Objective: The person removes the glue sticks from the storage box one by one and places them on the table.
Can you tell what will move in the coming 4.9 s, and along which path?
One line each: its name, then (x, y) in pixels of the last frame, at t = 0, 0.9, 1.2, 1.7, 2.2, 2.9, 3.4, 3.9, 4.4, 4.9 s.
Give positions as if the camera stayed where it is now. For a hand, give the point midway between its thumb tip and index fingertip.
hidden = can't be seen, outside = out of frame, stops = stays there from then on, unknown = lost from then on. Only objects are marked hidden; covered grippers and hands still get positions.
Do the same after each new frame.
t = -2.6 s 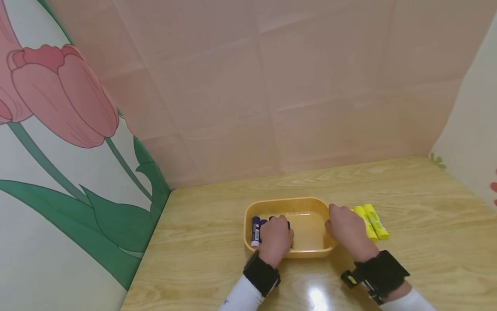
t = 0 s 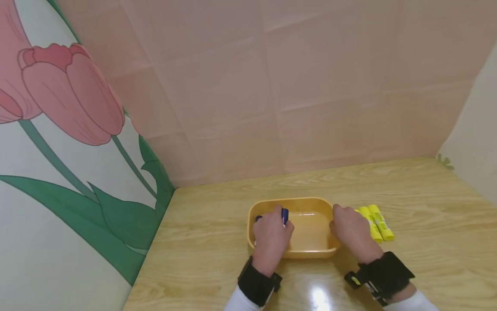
dark blue glue stick: (284, 222) (253, 218) (248, 219) (242, 223) (240, 229) (242, 233) (241, 234) (242, 233) stops
left hand: (298, 219) (268, 209) (263, 208) (255, 211) (254, 218) (256, 223) stops

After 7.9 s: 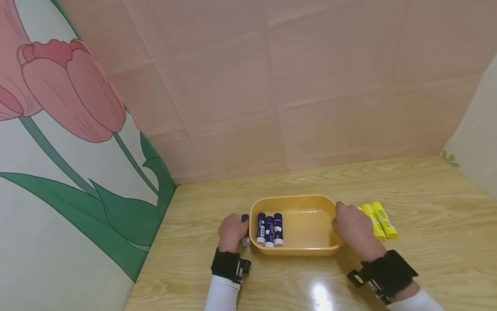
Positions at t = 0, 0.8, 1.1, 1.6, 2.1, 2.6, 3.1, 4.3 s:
left hand: (257, 224) (259, 224) (259, 224) (260, 224) (257, 223) (258, 224) (258, 224) (269, 210)

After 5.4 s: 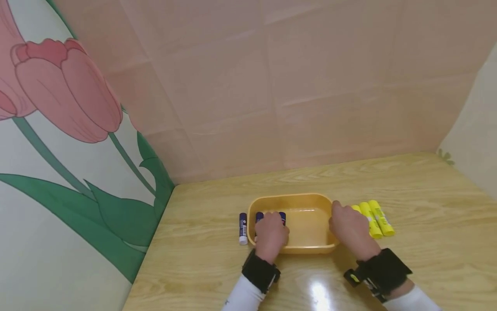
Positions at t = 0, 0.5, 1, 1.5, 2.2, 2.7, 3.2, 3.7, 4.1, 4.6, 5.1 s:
dark blue glue stick: hidden (286, 223) (286, 224) (286, 221) (280, 215) (262, 215) (251, 215) (238, 217) (235, 219) (233, 220) (230, 222)

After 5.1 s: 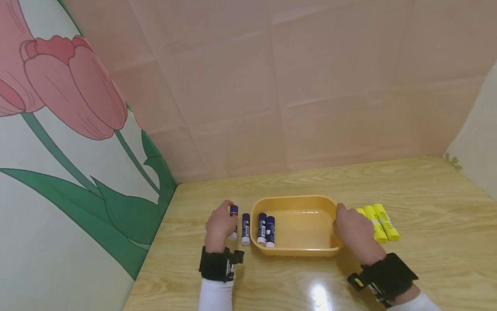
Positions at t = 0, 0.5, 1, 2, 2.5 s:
left hand: (247, 209) (247, 213) (247, 218) (247, 223) (248, 223)

